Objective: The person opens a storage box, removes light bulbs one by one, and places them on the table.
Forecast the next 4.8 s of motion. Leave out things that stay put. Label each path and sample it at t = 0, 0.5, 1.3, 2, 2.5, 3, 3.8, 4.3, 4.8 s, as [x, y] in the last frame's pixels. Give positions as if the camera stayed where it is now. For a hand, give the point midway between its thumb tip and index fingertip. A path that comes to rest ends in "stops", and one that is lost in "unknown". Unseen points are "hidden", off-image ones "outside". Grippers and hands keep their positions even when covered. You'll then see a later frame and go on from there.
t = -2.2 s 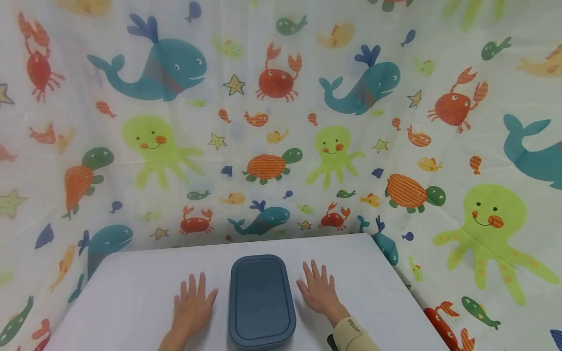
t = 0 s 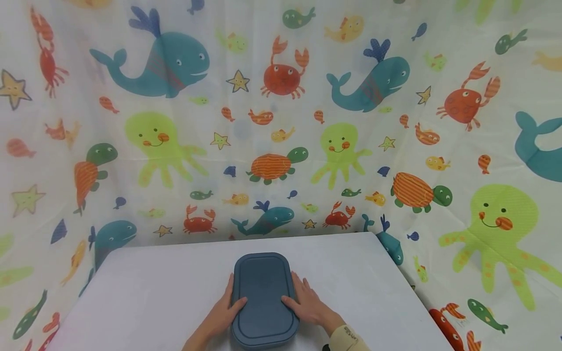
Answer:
blue storage box lid: [264, 297] [263, 296] [262, 294] [238, 299] [212, 301] [185, 308] [174, 324] [178, 328] [179, 336]
left hand: [234, 286] [232, 282] [226, 283] [202, 287] [176, 291] [147, 303] [136, 329] [142, 333] [146, 328]
right hand: [282, 285] [282, 281] [281, 274] [261, 279] [235, 278] [207, 286] [194, 315] [199, 321] [193, 322]

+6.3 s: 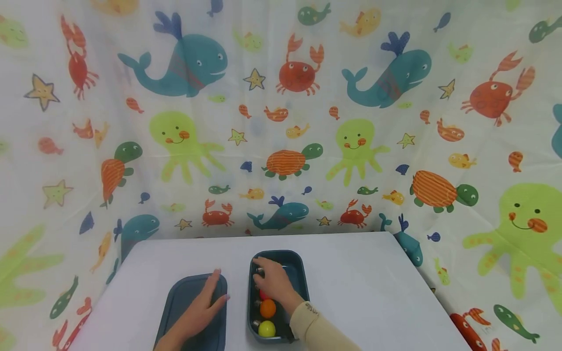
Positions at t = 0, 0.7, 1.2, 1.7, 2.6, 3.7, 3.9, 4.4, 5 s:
green light bulb: [262, 269] [262, 269] [262, 269] [267, 267] [268, 272] [272, 264] [277, 256] [294, 247] [313, 254]
left hand: [219, 282] [251, 289] stops
right hand: [247, 270] [268, 264] [266, 263] [261, 267] [264, 276] [267, 266] [272, 259] [289, 249] [309, 257]

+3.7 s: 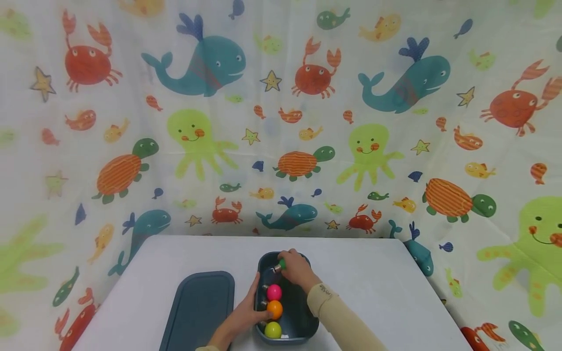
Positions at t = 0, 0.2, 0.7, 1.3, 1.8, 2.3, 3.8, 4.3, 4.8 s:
green light bulb: [281, 264] [286, 257] [303, 248] [321, 256] [324, 265] [324, 271] [331, 280] stops
right hand: [275, 266] [280, 259] [298, 250] [318, 259] [322, 269] [322, 275] [318, 266] [305, 258] [293, 262]

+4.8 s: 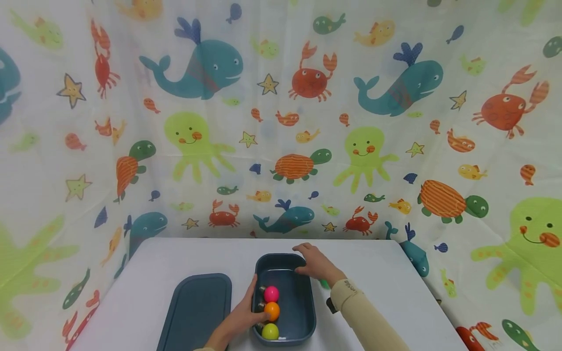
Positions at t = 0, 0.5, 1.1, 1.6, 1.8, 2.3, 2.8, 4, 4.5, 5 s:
pink light bulb: [270, 294] [270, 294] [270, 294] [270, 294] [270, 294] [270, 294] [271, 294] [272, 290] [279, 285] [299, 273]
right hand: [289, 262] [276, 272] [273, 278] [270, 282] [270, 283] [269, 285] [263, 291] [265, 293] [272, 288] [294, 277]

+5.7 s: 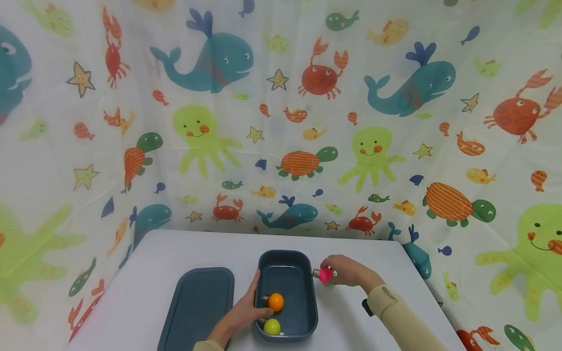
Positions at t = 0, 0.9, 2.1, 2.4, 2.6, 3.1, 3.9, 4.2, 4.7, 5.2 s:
pink light bulb: [324, 275] [330, 289] stops
right hand: [319, 279] [325, 294] [323, 292] [319, 284] [315, 275] [303, 270] [287, 276] [283, 279] [277, 288] [271, 295]

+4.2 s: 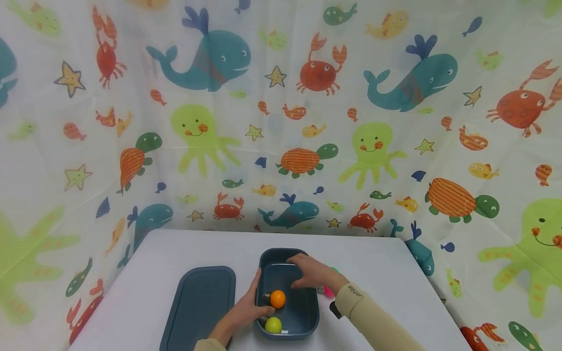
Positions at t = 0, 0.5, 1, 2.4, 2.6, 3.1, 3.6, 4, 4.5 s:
orange light bulb: [277, 298] [277, 298] [277, 298] [276, 299] [280, 295] [295, 277] [318, 276] [328, 284] [331, 301]
right hand: [284, 277] [278, 286] [271, 294] [270, 302] [273, 299] [290, 280] [314, 280] [323, 288] [326, 305]

